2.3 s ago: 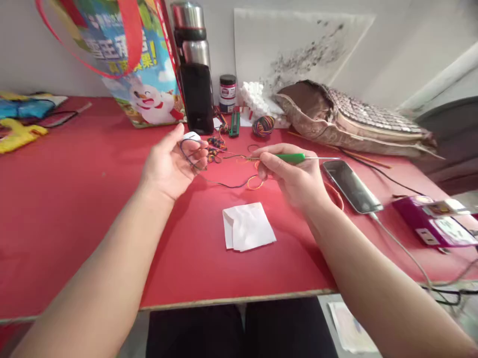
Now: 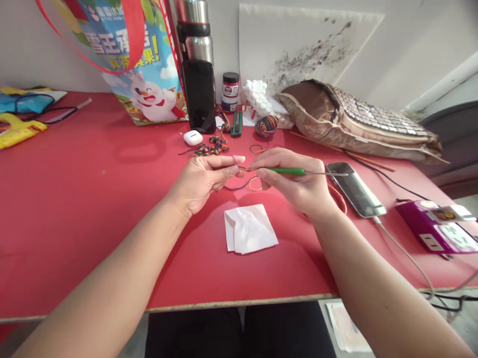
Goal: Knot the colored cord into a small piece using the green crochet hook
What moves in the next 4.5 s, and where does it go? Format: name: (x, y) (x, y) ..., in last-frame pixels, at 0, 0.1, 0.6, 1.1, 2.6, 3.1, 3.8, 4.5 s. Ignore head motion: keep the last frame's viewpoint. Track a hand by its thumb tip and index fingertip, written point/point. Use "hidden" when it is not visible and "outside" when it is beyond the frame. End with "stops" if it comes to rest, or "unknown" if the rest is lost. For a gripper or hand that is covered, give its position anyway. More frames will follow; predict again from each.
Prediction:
green crochet hook: (288, 171) (288, 171) (295, 166) (296, 163) (292, 173) (269, 181) (267, 176) (261, 174)
left hand: (248, 170)/(246, 160) (247, 169)/(245, 160) (245, 169)/(247, 157) (231, 166)/(250, 160) (247, 178)/(246, 164) (247, 167)/(245, 159) (244, 166)/(249, 157) (249, 169)/(252, 161)
right hand: (254, 172)/(249, 173) (255, 172)/(250, 172) (261, 168)/(258, 167) (264, 163)/(261, 161) (254, 178)/(249, 171) (244, 179)/(238, 171) (238, 181)/(251, 166) (248, 176)/(253, 176)

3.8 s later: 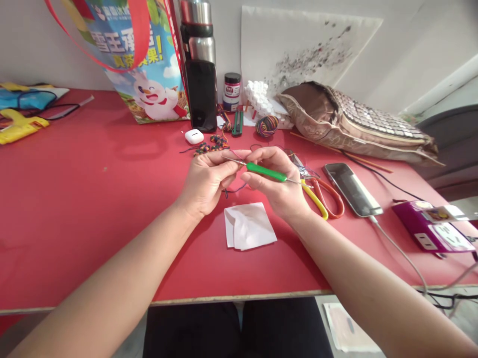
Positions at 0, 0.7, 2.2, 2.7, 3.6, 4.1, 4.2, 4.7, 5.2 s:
green crochet hook: (267, 173) (261, 172) (267, 166) (268, 165) (268, 162) (268, 165) (266, 166) (261, 167) (267, 164)
multicolored cord: (238, 174) (240, 174) (234, 169) (238, 170) (237, 164) (236, 164) stops
left hand: (244, 164)/(249, 155) (249, 167)/(252, 158) (237, 150)/(246, 150) (248, 154)/(245, 151) (242, 157)/(241, 147) (239, 155)/(238, 137) (240, 155)/(238, 136) (236, 156)/(237, 143) (238, 155)/(237, 136)
right hand: (238, 177)/(251, 164) (248, 174)/(252, 174) (253, 163)/(249, 160) (255, 160)/(251, 158) (260, 156)/(254, 155) (257, 156)/(253, 159) (256, 158)/(251, 159) (250, 164)/(243, 155) (257, 158)/(247, 154)

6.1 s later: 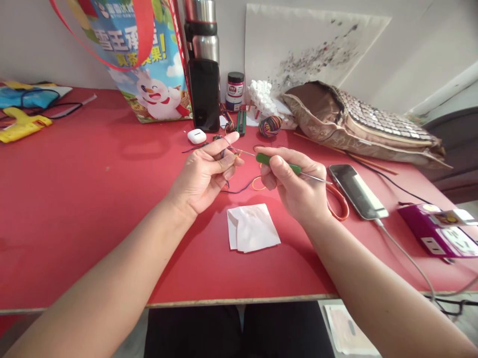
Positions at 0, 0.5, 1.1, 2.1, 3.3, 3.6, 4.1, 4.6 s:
green crochet hook: (279, 164) (270, 173) (266, 177) (243, 173) (270, 173) (274, 170) (275, 169) (276, 165)
left hand: (239, 154)/(242, 136) (245, 158)/(247, 138) (252, 164)/(252, 147) (238, 155)/(241, 142) (245, 158)/(246, 141) (246, 160)/(248, 144) (243, 161)/(247, 141) (246, 160)/(250, 144)
right hand: (271, 160)/(257, 153) (256, 169)/(247, 161) (250, 171)/(246, 166) (235, 199)/(239, 210) (261, 167)/(254, 163) (265, 160)/(257, 159) (265, 160)/(257, 159) (267, 160)/(257, 154)

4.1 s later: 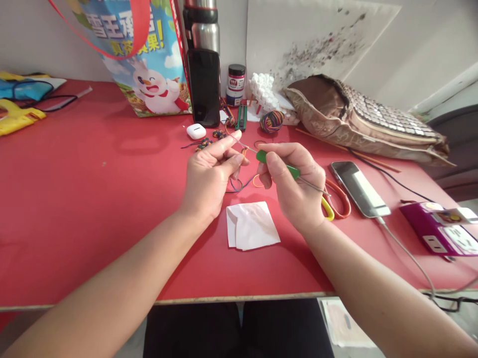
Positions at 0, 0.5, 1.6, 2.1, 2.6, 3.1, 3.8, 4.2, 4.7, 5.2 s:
green crochet hook: (278, 165) (279, 161) (277, 164) (281, 164) (281, 164) (281, 164) (296, 159) (296, 162) stops
multicolored cord: (243, 161) (245, 161) (243, 162) (243, 161) (240, 161) (241, 161) (236, 160) (233, 161) stops
left hand: (244, 157)/(249, 135) (248, 155)/(252, 138) (252, 156)/(252, 140) (246, 157)/(249, 138) (245, 156)/(247, 139) (245, 157)/(249, 139) (236, 156)/(242, 139) (226, 158)/(237, 143) (225, 157)/(240, 149) (226, 159)/(239, 151)
right hand: (268, 155)/(259, 154) (270, 155)/(259, 149) (265, 162)/(255, 155) (272, 159)/(259, 151) (271, 162)/(262, 151) (270, 162)/(261, 151) (283, 156)/(274, 148) (282, 154)/(274, 151) (279, 158)/(274, 156) (278, 159)/(274, 154)

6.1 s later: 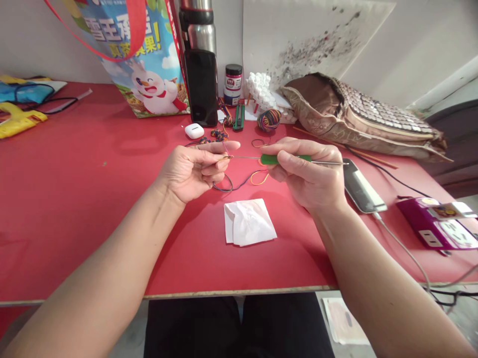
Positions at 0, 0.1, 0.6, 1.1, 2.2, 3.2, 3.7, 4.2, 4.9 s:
multicolored cord: (226, 161) (226, 161) (226, 163) (234, 167) (236, 163) stops
left hand: (222, 159)/(236, 147) (221, 159)/(235, 147) (220, 158)/(231, 142) (235, 168)/(250, 150) (247, 157)/(245, 145) (238, 161)/(243, 141) (235, 160)/(244, 143) (231, 160)/(240, 141) (234, 159)/(241, 141)

